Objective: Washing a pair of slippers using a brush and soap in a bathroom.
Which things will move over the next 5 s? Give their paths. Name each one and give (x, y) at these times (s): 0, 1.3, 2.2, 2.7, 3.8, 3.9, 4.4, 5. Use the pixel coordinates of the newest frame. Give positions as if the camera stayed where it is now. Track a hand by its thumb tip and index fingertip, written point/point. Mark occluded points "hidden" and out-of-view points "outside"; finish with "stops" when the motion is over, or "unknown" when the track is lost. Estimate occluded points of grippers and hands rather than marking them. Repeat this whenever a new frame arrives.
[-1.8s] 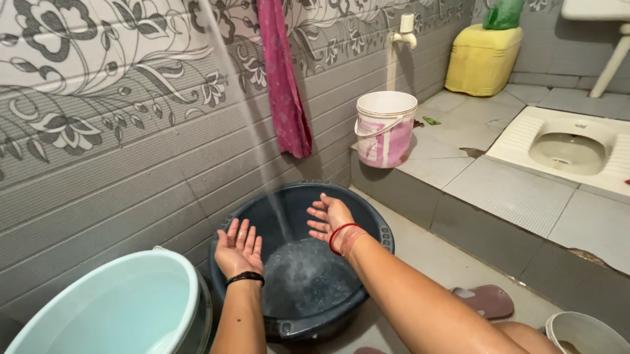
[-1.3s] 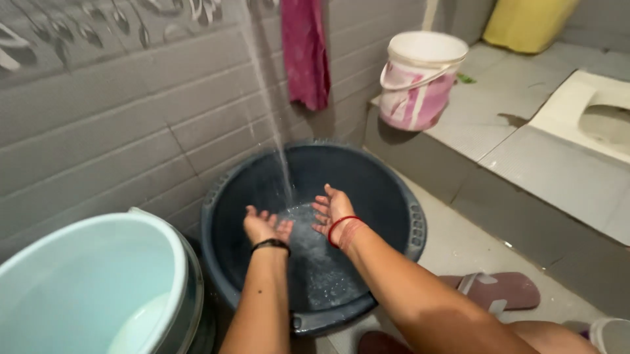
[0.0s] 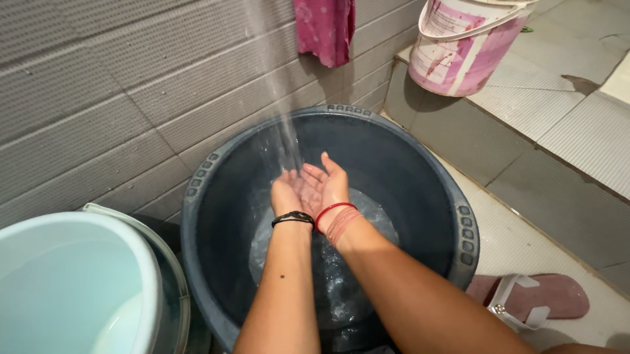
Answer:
left hand: (283, 172)/(297, 169) (229, 207)/(251, 181) (252, 189)/(270, 188) (217, 169)/(233, 136) (244, 164)/(219, 140) (239, 164)/(223, 140) (261, 178)/(282, 172) (258, 183)/(281, 180)
right hand: (325, 154)/(302, 166) (345, 152)/(316, 157) (336, 150)/(315, 166) (341, 142)/(324, 129) (297, 157)/(314, 121) (298, 156)/(313, 122) (335, 153)/(302, 170) (329, 153)/(302, 173)

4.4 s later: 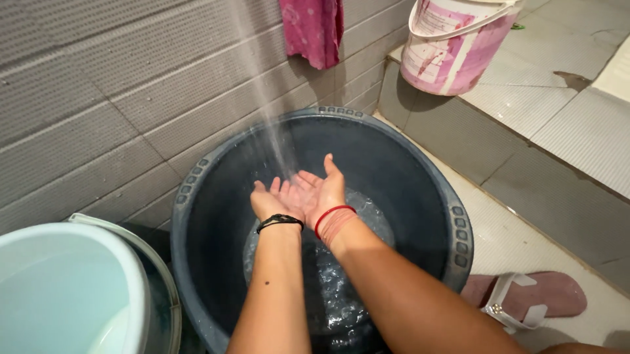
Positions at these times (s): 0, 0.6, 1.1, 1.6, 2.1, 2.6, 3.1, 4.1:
left hand: (257, 183)/(278, 176) (253, 187)/(277, 184) (256, 183)/(279, 179) (256, 184)/(277, 178) (260, 181)/(288, 175) (263, 181)/(299, 177) (266, 179)/(301, 178) (257, 186)/(287, 186)

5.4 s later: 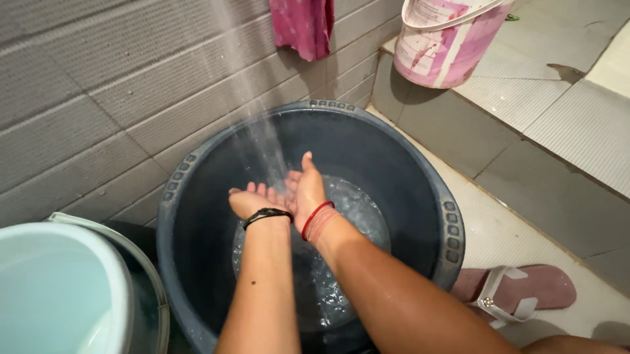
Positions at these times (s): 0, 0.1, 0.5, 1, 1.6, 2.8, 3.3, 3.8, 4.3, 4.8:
left hand: (230, 190)/(251, 179) (234, 190)/(259, 183) (240, 188)/(270, 185) (242, 183)/(275, 186) (248, 176)/(281, 178) (245, 175)/(276, 174) (253, 173)/(282, 175) (253, 171)/(275, 181) (262, 172)/(278, 174) (247, 175)/(278, 181)

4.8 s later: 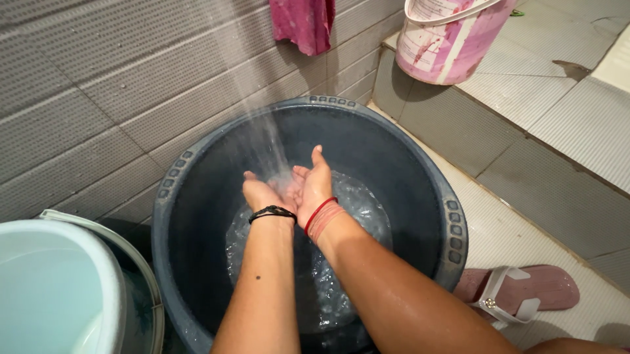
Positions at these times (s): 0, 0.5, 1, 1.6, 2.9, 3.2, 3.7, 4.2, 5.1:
left hand: (247, 173)/(278, 179) (208, 195)/(227, 176) (216, 181)/(242, 163) (244, 180)/(267, 181) (236, 180)/(267, 183) (236, 179)/(268, 182) (237, 180)/(260, 179) (238, 178)/(268, 177) (239, 177)/(268, 165)
right hand: (319, 146)/(293, 168) (331, 144)/(313, 154) (323, 140)/(289, 156) (326, 148)/(301, 169) (316, 149)/(289, 171) (314, 148)/(288, 172) (314, 149)/(287, 171) (316, 150)/(286, 170) (316, 151)/(282, 168)

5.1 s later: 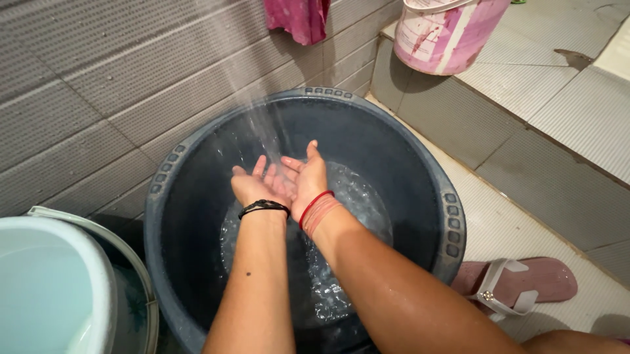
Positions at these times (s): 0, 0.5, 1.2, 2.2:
left hand: (235, 169)/(265, 156) (239, 166)/(269, 157) (243, 168)/(268, 178) (241, 168)/(270, 171)
right hand: (314, 141)/(280, 159) (312, 142)/(281, 162) (306, 146)/(295, 162) (309, 145)/(301, 160)

